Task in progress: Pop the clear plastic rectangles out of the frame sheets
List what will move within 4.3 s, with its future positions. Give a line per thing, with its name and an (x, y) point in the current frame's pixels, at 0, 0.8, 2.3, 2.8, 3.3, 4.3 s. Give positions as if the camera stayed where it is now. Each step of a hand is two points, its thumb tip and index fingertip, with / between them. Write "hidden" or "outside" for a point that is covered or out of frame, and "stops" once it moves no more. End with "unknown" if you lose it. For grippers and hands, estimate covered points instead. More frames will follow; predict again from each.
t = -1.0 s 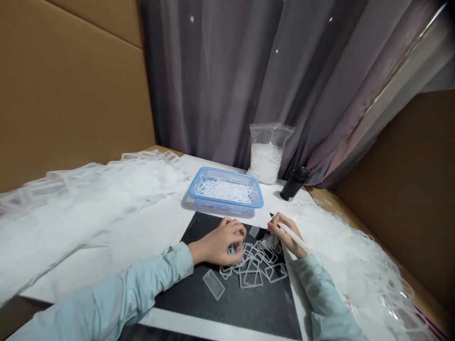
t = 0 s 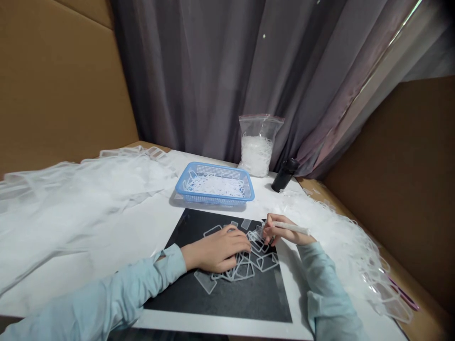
white craft knife: (287, 226) (293, 216) (278, 216) (279, 215) (283, 214) (287, 212)
large bunch of plastic frames: (238, 258) (235, 261) (228, 268) (215, 272) (218, 253) hidden
left hand: (235, 260)/(253, 256) (239, 264)/(253, 255) (230, 287)/(243, 267) (217, 264)/(230, 264) (224, 246)/(227, 253) (221, 166)/(226, 160)
right hand: (264, 232)/(271, 230) (284, 200)/(284, 224) (260, 215)/(264, 219) (261, 215)/(266, 218) (262, 214)/(266, 218) (266, 212)/(270, 216)

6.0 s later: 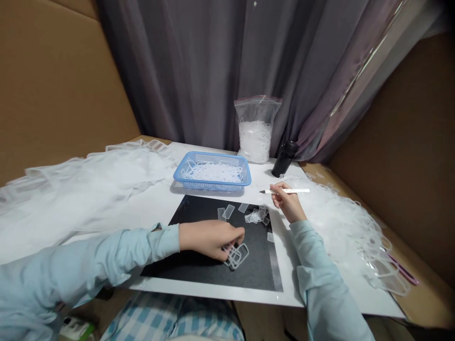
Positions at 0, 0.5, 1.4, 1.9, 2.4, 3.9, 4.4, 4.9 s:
white craft knife: (286, 191) (288, 191) (286, 191) (286, 190) (286, 190) (242, 221) stops
small bunch of plastic frames: (235, 254) (228, 211) (225, 229) (225, 216) (231, 251) hidden hidden hidden
left hand: (225, 254)/(237, 248) (222, 213)/(230, 204) (225, 236)/(225, 235) (227, 223)/(227, 222) (223, 261)/(237, 251) (189, 159)/(187, 156) unknown
right hand: (271, 186)/(275, 192) (275, 184)/(279, 190) (273, 184)/(277, 190) (273, 184)/(278, 190) (272, 184)/(277, 190) (248, 217)/(242, 214) (224, 173)/(227, 167) (213, 177)/(217, 172)

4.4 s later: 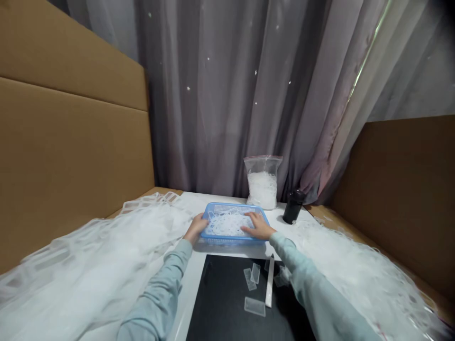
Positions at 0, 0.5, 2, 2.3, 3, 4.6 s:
right hand: (244, 224)/(245, 217) (230, 228)/(233, 221) (226, 213)/(228, 210) (227, 205)/(228, 201) (238, 217)/(240, 213) (228, 213)/(229, 207)

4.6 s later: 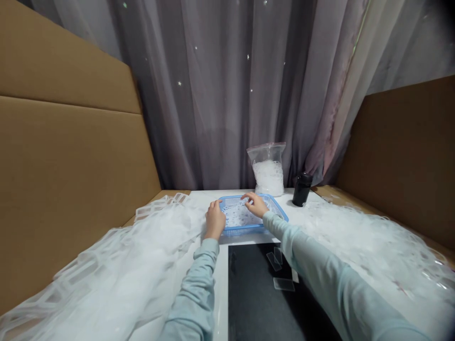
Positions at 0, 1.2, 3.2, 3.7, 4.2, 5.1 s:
white craft knife: (294, 274) (294, 274) (294, 274) (294, 274) (295, 262) (277, 333)
left hand: (227, 206)/(222, 201) (237, 217)/(235, 211) unknown

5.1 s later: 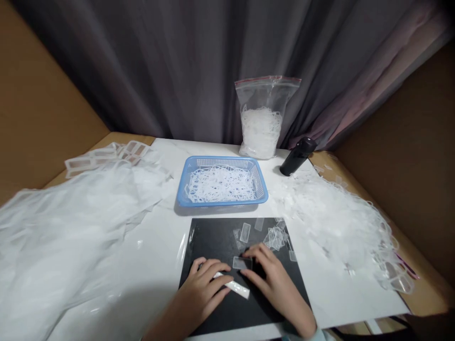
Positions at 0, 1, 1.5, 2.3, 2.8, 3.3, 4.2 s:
right hand: (244, 272)/(240, 261) (316, 217)/(315, 204) (278, 245)/(276, 234) (316, 226)/(314, 214) (281, 225)/(274, 222) (264, 227)/(262, 226) (337, 229)/(335, 222)

